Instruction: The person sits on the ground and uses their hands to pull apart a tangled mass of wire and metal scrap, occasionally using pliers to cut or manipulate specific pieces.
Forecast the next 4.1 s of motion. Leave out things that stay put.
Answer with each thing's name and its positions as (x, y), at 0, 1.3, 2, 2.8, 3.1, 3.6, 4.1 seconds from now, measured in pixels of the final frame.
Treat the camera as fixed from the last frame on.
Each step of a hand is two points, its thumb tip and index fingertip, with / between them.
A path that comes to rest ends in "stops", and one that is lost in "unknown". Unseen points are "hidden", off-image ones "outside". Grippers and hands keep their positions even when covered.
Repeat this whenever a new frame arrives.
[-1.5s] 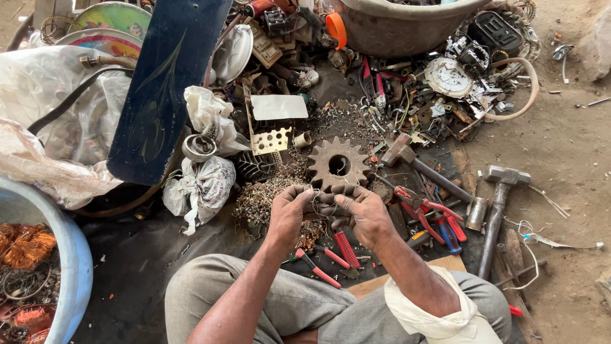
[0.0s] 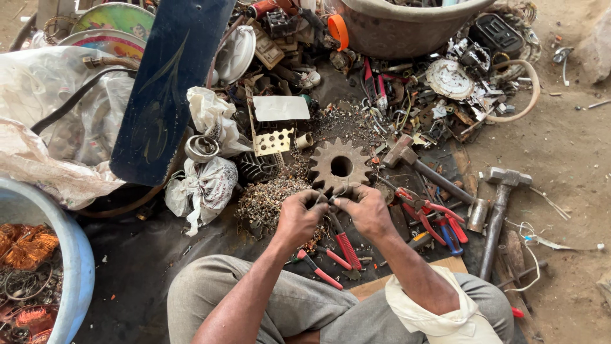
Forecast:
tangled mass of wire: (272, 203) (286, 211) (285, 213) (294, 217) (289, 213) (299, 210) (292, 222)
large red-handled cutting pliers: (342, 241) (342, 241) (342, 241) (344, 229) (325, 251) (299, 259) (327, 226)
left hand: (325, 206)/(327, 203) (235, 181)/(223, 171) (252, 221)/(253, 224) (273, 198)/(271, 197) (267, 190)/(268, 187) (262, 189)/(269, 189) (129, 250)/(148, 239)
right hand: (338, 200)/(334, 195) (353, 237)/(350, 226) (344, 233)/(346, 220) (353, 257)/(347, 248) (343, 289)/(323, 263) (317, 288)/(308, 274) (339, 250)/(342, 241)

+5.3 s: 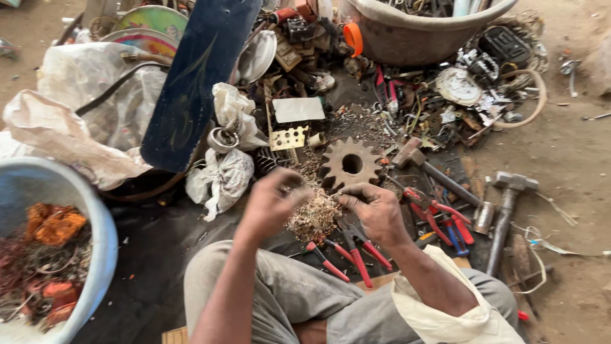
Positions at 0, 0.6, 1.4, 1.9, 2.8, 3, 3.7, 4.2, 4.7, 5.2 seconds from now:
tangled mass of wire: (313, 214) (318, 211) (315, 207) (307, 191) (314, 215) (319, 221) (320, 200) (325, 203) (321, 202) (320, 207)
left hand: (310, 192)/(302, 180) (314, 187)/(314, 186) (300, 177)/(300, 170) (341, 217)/(346, 203) (317, 186)/(317, 180) (341, 187)/(342, 176) (288, 150)/(297, 155) (256, 142)/(249, 145) (347, 200)/(344, 187) (333, 189)/(329, 199)
right hand: (342, 199)/(339, 194) (345, 199)/(339, 193) (359, 193)/(357, 185) (373, 203)/(371, 198) (329, 206)/(327, 199) (325, 213)/(323, 206) (372, 187)/(370, 182) (375, 173)/(372, 172) (379, 170)/(377, 170) (372, 169)/(370, 168)

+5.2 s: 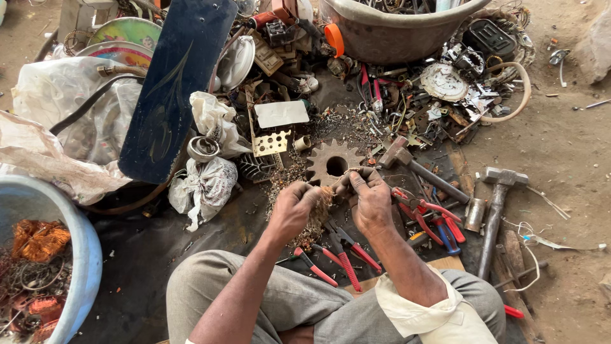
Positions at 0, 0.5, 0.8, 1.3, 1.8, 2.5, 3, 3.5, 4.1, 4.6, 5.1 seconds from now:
tangled mass of wire: (305, 212) (306, 210) (303, 214) (296, 212) (291, 205) (302, 207) (300, 209) (303, 207) (299, 214) (305, 218) (308, 222)
left hand: (318, 193)/(315, 203) (317, 205)/(318, 200) (300, 185)/(297, 184) (251, 206)/(256, 205) (363, 212)/(362, 194) (236, 128)/(249, 130) (245, 147)/(259, 157) (261, 175)/(262, 175) (258, 153)/(259, 153) (277, 136)/(277, 139) (263, 121)/(258, 121)
right hand: (356, 171)/(354, 170) (364, 166)/(364, 164) (380, 165)/(378, 164) (371, 160)/(367, 160) (413, 212)/(407, 200) (323, 196)/(319, 196) (343, 171)/(333, 179) (364, 162)/(359, 161) (372, 195)/(367, 183) (415, 204)/(408, 198) (449, 205)/(451, 187)

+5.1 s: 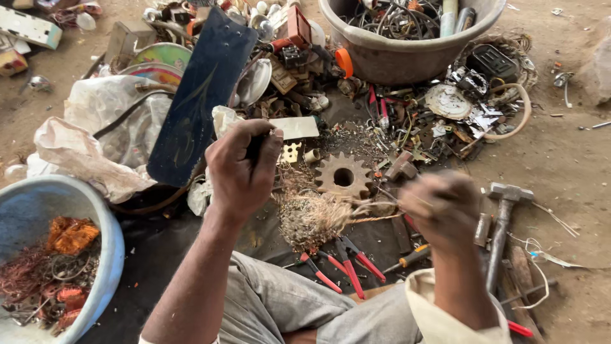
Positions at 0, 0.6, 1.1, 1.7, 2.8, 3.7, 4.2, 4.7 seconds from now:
tangled mass of wire: (311, 218) (308, 211) (314, 215) (329, 203) (308, 222) (300, 212) (307, 216) (305, 208)
left hand: (274, 127)/(269, 127) (236, 125)/(235, 128) (289, 158)/(288, 157) (234, 115)/(236, 120) (304, 227)/(300, 209) (121, 173)/(192, 172) (40, 209)/(109, 200) (194, 277)/(187, 263)
right hand: (444, 208)/(445, 191) (372, 180)/(374, 175) (522, 145)/(507, 153) (494, 112)/(478, 110) (302, 191)/(300, 185) (312, 224)/(306, 210) (336, 209)/(337, 200) (307, 236)/(304, 231)

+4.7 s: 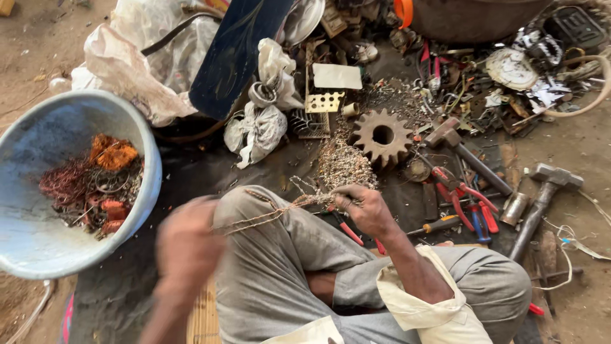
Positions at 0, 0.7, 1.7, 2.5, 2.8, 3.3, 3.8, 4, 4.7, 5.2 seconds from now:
tangled mass of wire: (342, 172) (337, 179) (339, 181) (338, 182) (340, 182) (342, 182) (342, 183) (343, 182) (342, 183) (336, 186)
large red-handled cutting pliers: (379, 245) (379, 245) (371, 223) (413, 210) (409, 204) (349, 212) (348, 212) (346, 217) (338, 220) (358, 209)
left hand: (225, 221)/(219, 206) (325, 205)/(324, 206) (306, 176)/(311, 177) (303, 168)/(309, 169) (302, 170)/(307, 170) (310, 176)/(313, 175) (315, 182)/(316, 181) (316, 183)/(317, 183) (313, 174)/(316, 175) (299, 162)/(304, 166)
right hand: (338, 200)/(335, 195) (358, 179)/(351, 183) (353, 224)/(371, 230) (414, 232)/(427, 234) (400, 231)/(399, 230) (354, 237)/(359, 230) (354, 239)/(360, 227) (342, 236)/(359, 238) (336, 238)/(361, 238) (356, 229)/(355, 227)

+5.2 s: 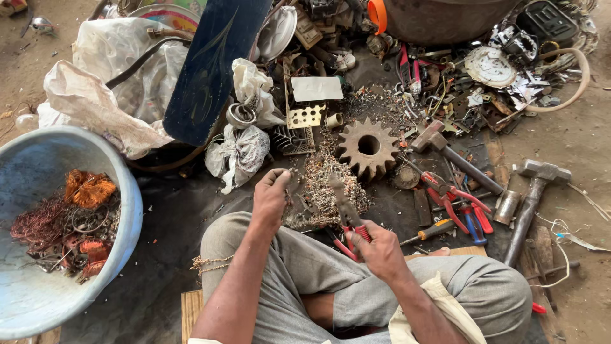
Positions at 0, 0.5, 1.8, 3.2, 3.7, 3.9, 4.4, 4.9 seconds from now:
tangled mass of wire: (327, 191) (333, 187) (331, 185) (340, 188) (334, 190) (332, 190) (334, 189) (342, 189)
large red-handled cutting pliers: (349, 215) (329, 211) (364, 187) (384, 237) stops
left hand: (287, 171)/(292, 174) (308, 193)/(312, 193) (275, 173)/(275, 170) (315, 176)/(310, 177) (310, 170)/(312, 177) (306, 169)/(308, 175) (300, 172)/(303, 178) (278, 167)/(280, 176)
right hand: (350, 234)/(349, 232) (339, 229)/(325, 219) (364, 203)/(364, 203) (370, 196)/(371, 190) (345, 206)/(345, 190) (348, 205)/(348, 189) (358, 196)/(355, 197) (445, 157)/(443, 153)

